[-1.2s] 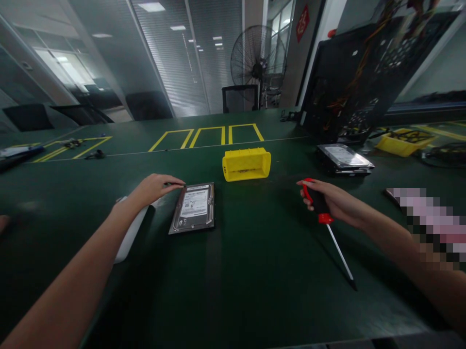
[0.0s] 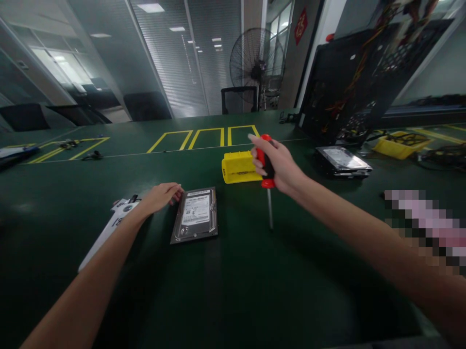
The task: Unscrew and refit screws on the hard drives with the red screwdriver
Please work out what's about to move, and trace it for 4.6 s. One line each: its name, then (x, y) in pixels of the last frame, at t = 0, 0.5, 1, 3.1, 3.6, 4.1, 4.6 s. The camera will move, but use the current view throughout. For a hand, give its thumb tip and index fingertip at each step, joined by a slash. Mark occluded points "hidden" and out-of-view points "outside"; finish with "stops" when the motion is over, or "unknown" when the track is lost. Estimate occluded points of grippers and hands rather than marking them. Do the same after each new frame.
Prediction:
red and black screwdriver: (267, 174) (192, 156) (195, 155) hidden (185, 156) (186, 156) (190, 144)
hard drive with white label: (195, 213) (207, 226) stops
left hand: (181, 187)/(184, 195) (191, 195)/(194, 202) (191, 194)/(193, 200) (190, 199)/(193, 198) (193, 201)/(195, 199) (189, 203)/(195, 199) (193, 200)/(196, 199)
right hand: (253, 138)/(256, 145) (183, 115)/(192, 126) (182, 114)/(189, 122) unknown

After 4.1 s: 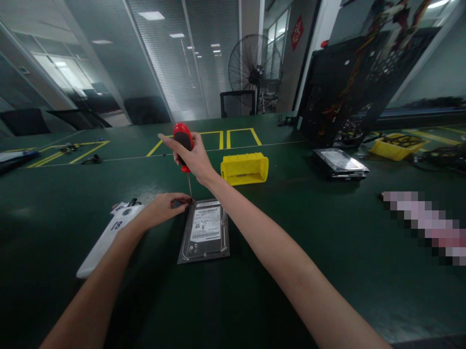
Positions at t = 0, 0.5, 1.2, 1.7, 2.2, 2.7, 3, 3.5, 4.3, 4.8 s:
red and black screwdriver: (185, 159) (188, 148) (185, 148) (185, 150) (185, 152) (182, 153) (183, 153) (203, 154) (278, 198) (280, 198)
left hand: (188, 206)/(194, 202) (191, 203)/(195, 202) (193, 201)/(192, 202) (193, 200)/(192, 201) (193, 203)/(195, 202) (194, 201)/(192, 201) (192, 200)/(192, 199) (189, 203)/(193, 202) (242, 178)/(243, 180) (240, 179)/(236, 179)
right hand: (163, 141)/(180, 136) (179, 118)/(177, 126) (165, 119)/(171, 125) (166, 121)/(171, 125) (166, 123)/(175, 133) (162, 126)/(166, 134) (161, 126)/(169, 134) (179, 126)/(186, 137) (279, 204)/(274, 190) (280, 203)/(276, 191)

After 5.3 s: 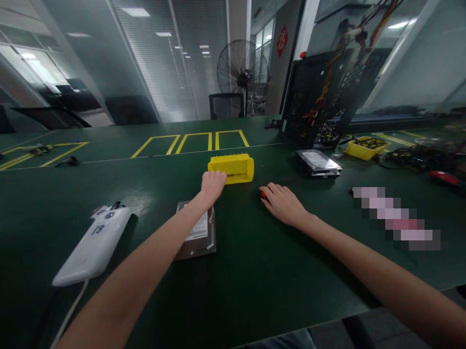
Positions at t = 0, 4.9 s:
red and black screwdriver: (264, 196) (303, 191)

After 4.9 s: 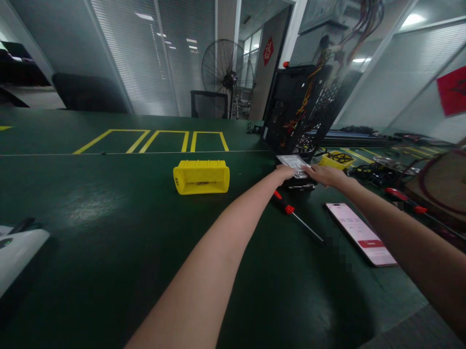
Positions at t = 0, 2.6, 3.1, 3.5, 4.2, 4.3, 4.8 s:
hard drive with white label: hidden (290, 185) (299, 182) (301, 232) (253, 251) (253, 251) (260, 270)
stack of hard drives: (299, 181) (287, 187) (299, 173) (292, 201) (253, 223) (253, 223) (261, 238)

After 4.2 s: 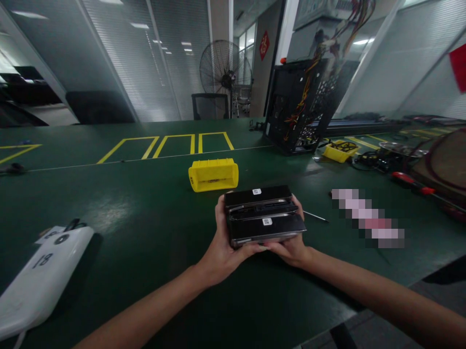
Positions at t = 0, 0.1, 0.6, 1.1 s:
hard drive with white label: (267, 229) (266, 229) (274, 242) (261, 217)
stack of hard drives: (263, 212) (263, 213) (270, 226) (258, 203)
left hand: (259, 247)/(225, 193) (258, 246)/(224, 193) (265, 264)/(239, 197) (258, 240)/(234, 193)
right hand: (262, 247)/(292, 198) (261, 246)/(291, 198) (265, 256)/(291, 195) (260, 231)/(259, 202)

